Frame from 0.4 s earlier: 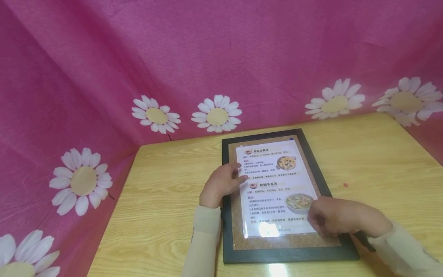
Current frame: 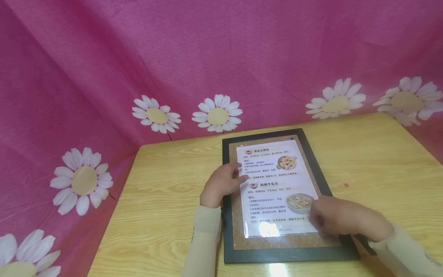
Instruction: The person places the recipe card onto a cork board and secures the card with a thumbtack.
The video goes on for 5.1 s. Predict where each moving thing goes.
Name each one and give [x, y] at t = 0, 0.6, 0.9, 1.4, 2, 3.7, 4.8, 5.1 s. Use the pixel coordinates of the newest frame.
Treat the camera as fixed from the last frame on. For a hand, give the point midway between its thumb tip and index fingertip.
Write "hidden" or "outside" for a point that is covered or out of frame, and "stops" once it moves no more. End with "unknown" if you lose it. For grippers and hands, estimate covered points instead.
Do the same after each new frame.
right hand: [319, 223] [319, 225] [319, 226] [325, 225] [326, 228] [346, 187] [312, 192] [258, 235]

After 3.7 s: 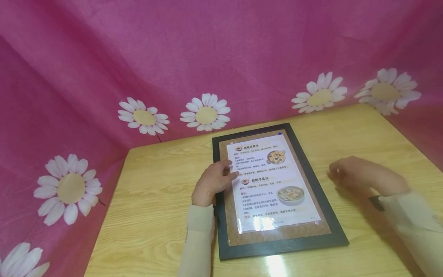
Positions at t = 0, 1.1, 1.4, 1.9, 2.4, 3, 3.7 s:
right hand: [333, 177] [301, 184] [251, 230] [246, 227] stops

